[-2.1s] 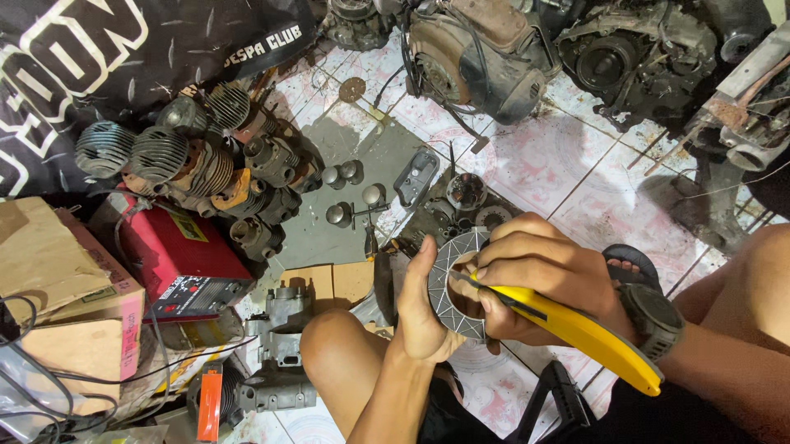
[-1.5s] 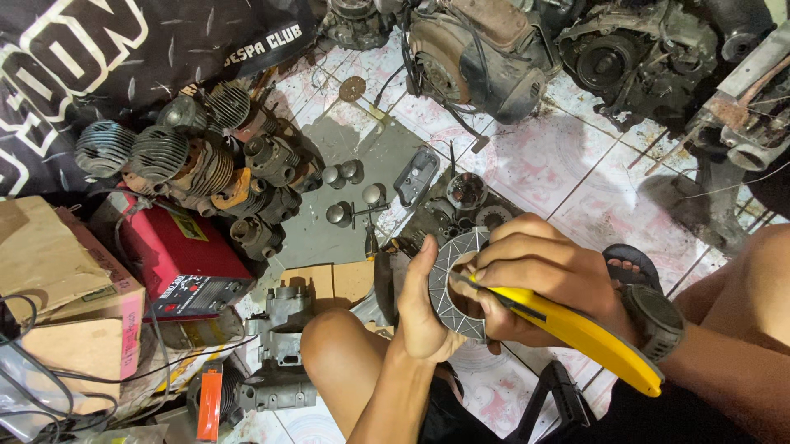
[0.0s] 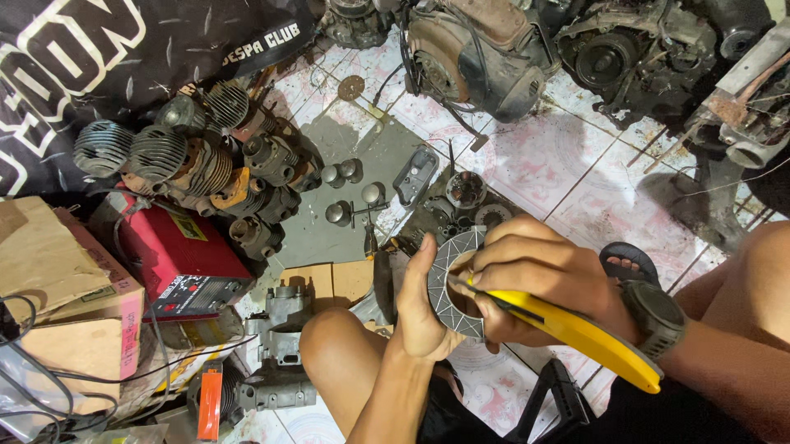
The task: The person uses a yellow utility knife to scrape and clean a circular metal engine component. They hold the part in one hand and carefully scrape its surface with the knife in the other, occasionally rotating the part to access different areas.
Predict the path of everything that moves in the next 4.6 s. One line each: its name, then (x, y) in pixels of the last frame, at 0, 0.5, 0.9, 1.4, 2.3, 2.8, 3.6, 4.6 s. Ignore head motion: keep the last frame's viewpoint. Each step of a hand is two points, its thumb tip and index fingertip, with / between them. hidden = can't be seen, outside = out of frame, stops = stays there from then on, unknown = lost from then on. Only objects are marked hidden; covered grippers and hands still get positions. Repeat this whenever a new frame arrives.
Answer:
left hand: (429, 244)/(487, 261) (429, 243)/(493, 260) (429, 245)/(487, 258) (428, 246)/(489, 250) (427, 246)/(492, 246) (427, 246)/(496, 256) (428, 245)/(484, 266) (428, 247)/(487, 260)
right hand: (481, 322)/(474, 289) (482, 321)/(479, 289) (484, 330)/(475, 293) (480, 320)/(474, 294) (482, 322)/(477, 291) (483, 321)/(482, 288) (481, 306)/(481, 285) (481, 321)/(478, 292)

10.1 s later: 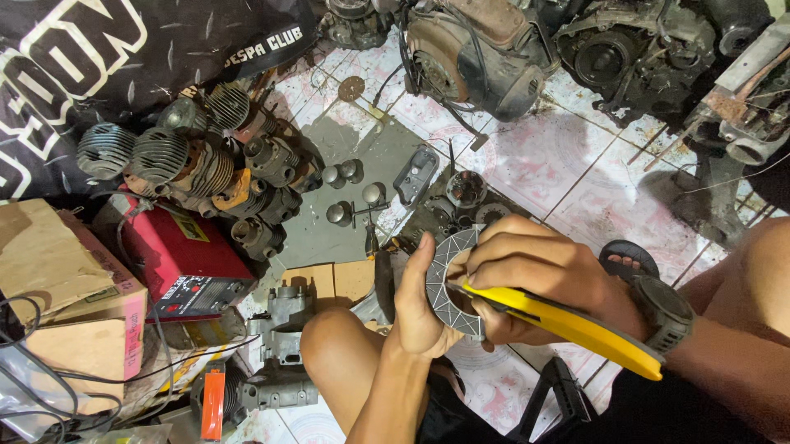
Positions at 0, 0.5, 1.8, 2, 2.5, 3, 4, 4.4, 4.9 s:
left hand: (428, 243)/(486, 262) (427, 243)/(489, 262) (430, 242)/(502, 266) (427, 243)/(496, 263) (427, 242)/(499, 260) (427, 243)/(496, 258) (429, 240)/(499, 268) (427, 243)/(503, 258) (430, 242)/(507, 264)

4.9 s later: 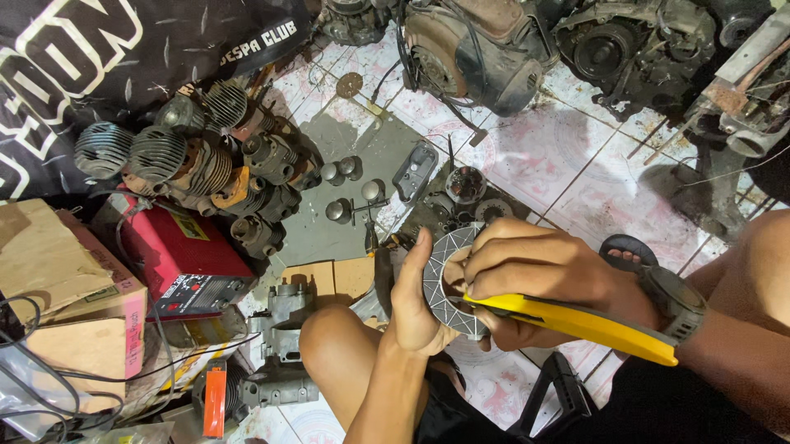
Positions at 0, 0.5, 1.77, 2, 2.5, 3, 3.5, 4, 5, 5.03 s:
yellow utility knife: (570, 318) (570, 316) (566, 315) (565, 313) (568, 313) (572, 314) (571, 316) (571, 315) (613, 314) (610, 310)
left hand: (426, 238)/(505, 258) (426, 240)/(493, 260) (430, 237)/(506, 258) (428, 237)/(507, 258) (428, 238)/(502, 259) (429, 237)/(504, 263) (429, 238)/(501, 260) (429, 238)/(504, 265) (428, 257)/(489, 277) (430, 253)/(488, 286)
right hand: (481, 329)/(467, 300) (481, 330)/(468, 300) (485, 334)/(468, 299) (479, 322)/(467, 301) (484, 326)/(469, 298) (482, 326)/(469, 301) (480, 325)/(468, 298) (481, 329)/(468, 299) (508, 321)/(498, 285) (506, 318)/(497, 281)

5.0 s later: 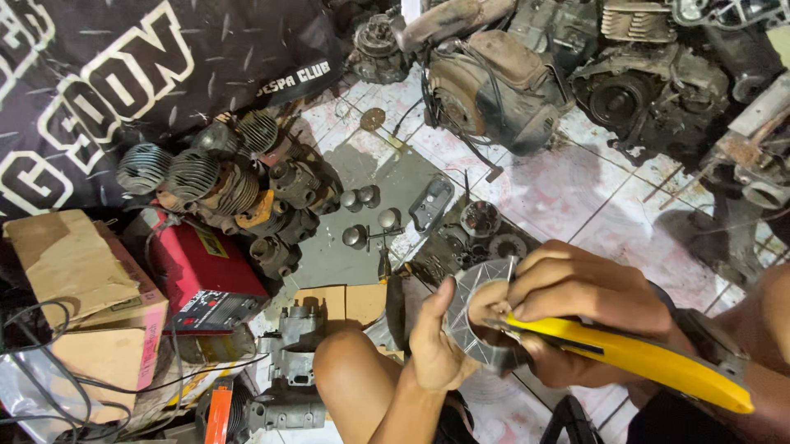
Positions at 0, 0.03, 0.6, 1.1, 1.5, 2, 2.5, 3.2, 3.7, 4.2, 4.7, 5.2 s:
yellow utility knife: (625, 352) (621, 348) (588, 358) (579, 351) (578, 351) (578, 351) (576, 358) (573, 351) (572, 354) stops
left hand: (447, 288)/(505, 311) (448, 284)/(504, 320) (449, 274)/(503, 275) (451, 276)/(499, 273) (451, 276)/(495, 278) (450, 275)/(495, 280) (452, 276)/(503, 278) (452, 272)/(503, 277) (453, 273)/(499, 288) (453, 274)/(500, 285) (452, 274)/(495, 292) (452, 275)/(492, 289)
right hand: (525, 352)/(516, 317) (524, 349)/(515, 314) (499, 349)/(492, 321) (496, 344)/(495, 322) (495, 344)/(495, 323) (496, 344)/(494, 325) (493, 349)/(492, 325) (490, 339)/(491, 321) (491, 342)/(495, 323) stops

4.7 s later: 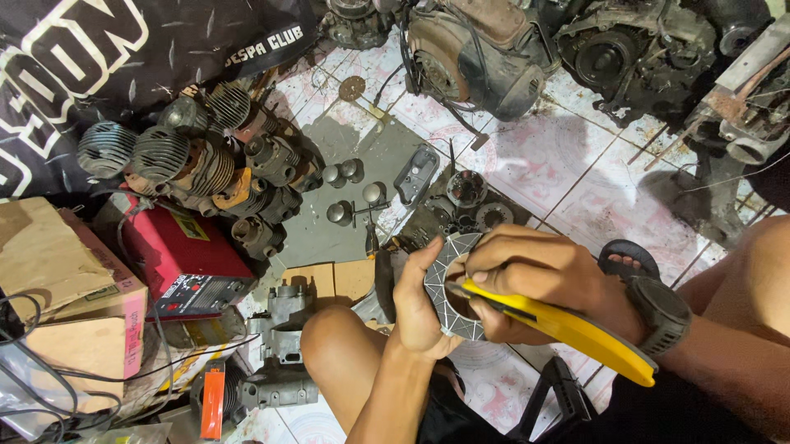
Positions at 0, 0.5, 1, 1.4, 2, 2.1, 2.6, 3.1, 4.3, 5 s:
yellow utility knife: (560, 324) (560, 325) (561, 327) (565, 334) (561, 328) (562, 333) (562, 331) (593, 325) (574, 321) (571, 325)
left hand: (436, 245)/(480, 261) (436, 246)/(478, 258) (436, 246)/(483, 252) (435, 247)/(483, 259) (436, 248)/(484, 247) (435, 248)/(490, 246) (436, 247)/(491, 247) (425, 265)/(478, 275) (437, 240)/(498, 254) (437, 241)/(498, 248)
right hand: (475, 308)/(482, 291) (475, 310)/(482, 292) (478, 317)/(481, 292) (476, 324)/(475, 295) (477, 319)/(477, 291) (476, 322)/(476, 293) (476, 321)/(476, 294) (498, 325)/(505, 294) (486, 313)/(487, 286) (485, 318)/(485, 289)

